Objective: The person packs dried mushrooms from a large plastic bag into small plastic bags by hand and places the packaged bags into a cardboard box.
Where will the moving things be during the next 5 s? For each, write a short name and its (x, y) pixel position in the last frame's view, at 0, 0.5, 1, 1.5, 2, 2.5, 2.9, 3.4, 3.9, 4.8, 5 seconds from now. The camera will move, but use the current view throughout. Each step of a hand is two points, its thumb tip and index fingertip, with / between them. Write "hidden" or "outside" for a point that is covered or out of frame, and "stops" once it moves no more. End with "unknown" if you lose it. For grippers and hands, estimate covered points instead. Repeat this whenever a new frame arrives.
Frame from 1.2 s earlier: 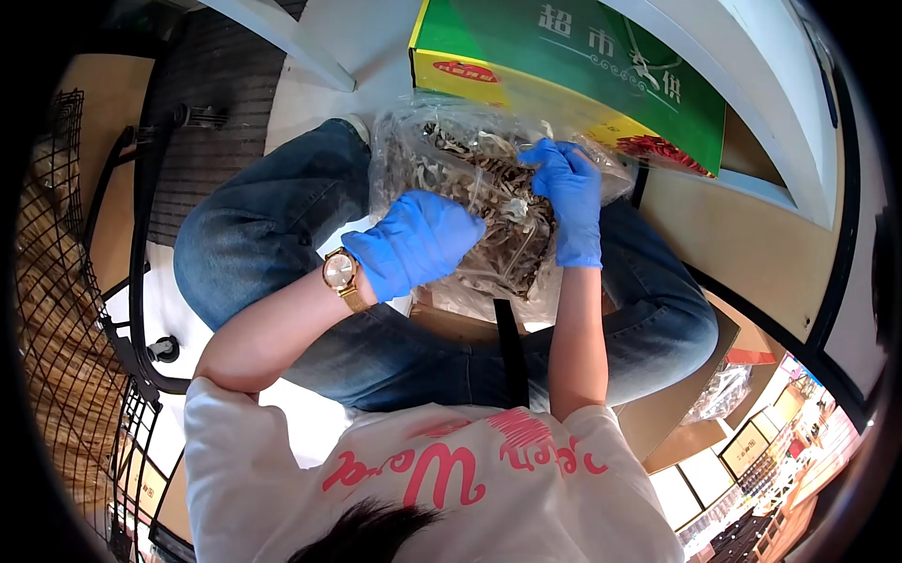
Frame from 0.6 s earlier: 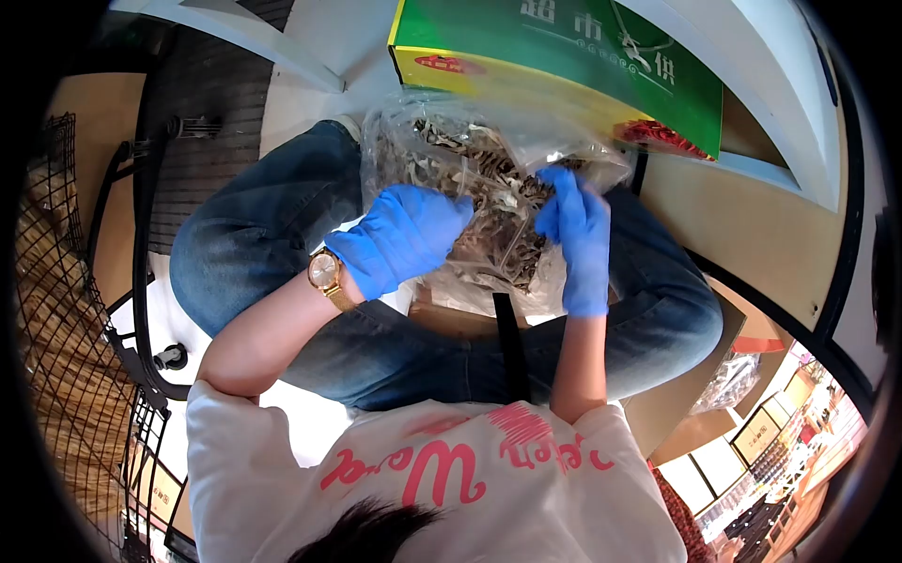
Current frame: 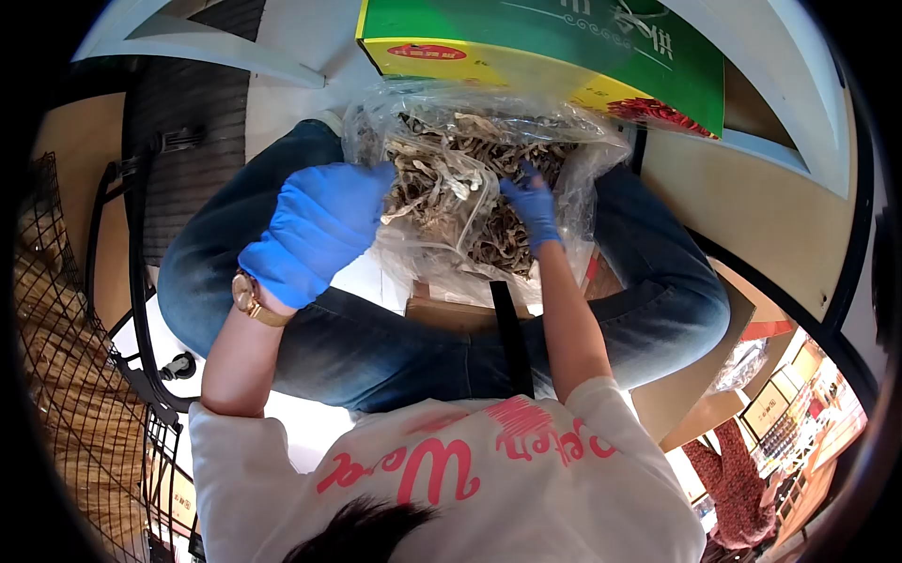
small clear plastic bag of dried mushrooms: (438, 197) (447, 192) (445, 205) (460, 213) (461, 211) (471, 209) (467, 209) (473, 206) (467, 205) (470, 212) (466, 204)
handful of dried mushrooms: hidden hidden (510, 205) (636, 244) (507, 198) (460, 225) hidden hidden hidden hidden hidden
left hand: (370, 196)/(386, 177) (384, 201)/(403, 174) (384, 199)/(394, 182) (413, 203)/(420, 183) (423, 206)/(426, 184) (421, 211)/(427, 190) (419, 206)/(421, 188) (420, 209)/(424, 191) (414, 209)/(419, 190) (412, 209)/(421, 195) (405, 205)/(414, 190)
right hand: (498, 183)/(517, 163) (478, 209)/(490, 179) (488, 208)/(501, 188) (591, 241)/(650, 225) (455, 267)/(453, 225) (460, 310)/(428, 285) (526, 267)/(515, 223) (530, 230)/(536, 211) (571, 231)/(588, 194) (566, 163)/(569, 155) (515, 159)/(517, 160)

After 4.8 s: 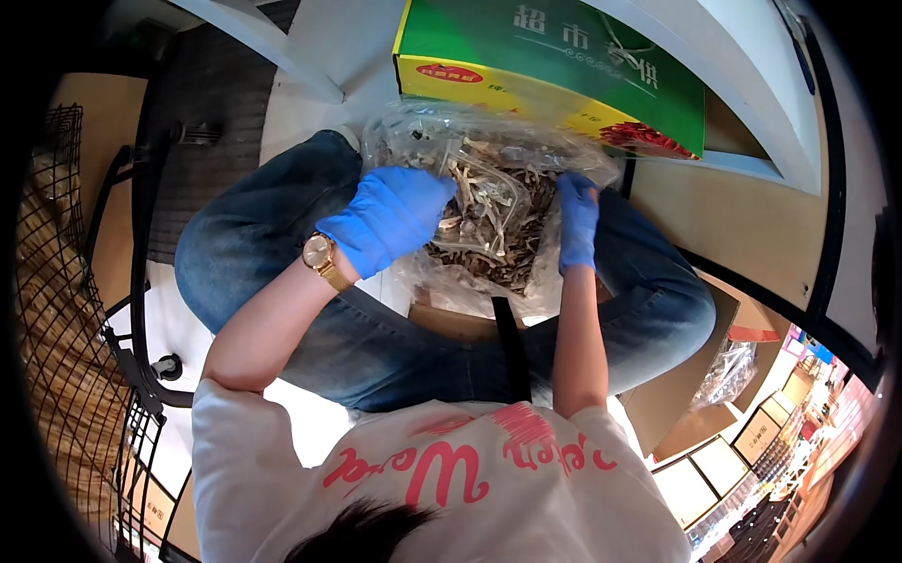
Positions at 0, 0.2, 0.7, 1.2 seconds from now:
small clear plastic bag of dried mushrooms: (483, 208) (481, 201) (502, 221) (530, 211)
left hand: (433, 202)/(441, 191) (427, 197)/(435, 187) (465, 196)/(484, 192) (477, 143)/(502, 146)
right hand: (563, 179)/(566, 174) (521, 169)/(522, 172) (541, 222)/(548, 223) (615, 212)/(623, 216)

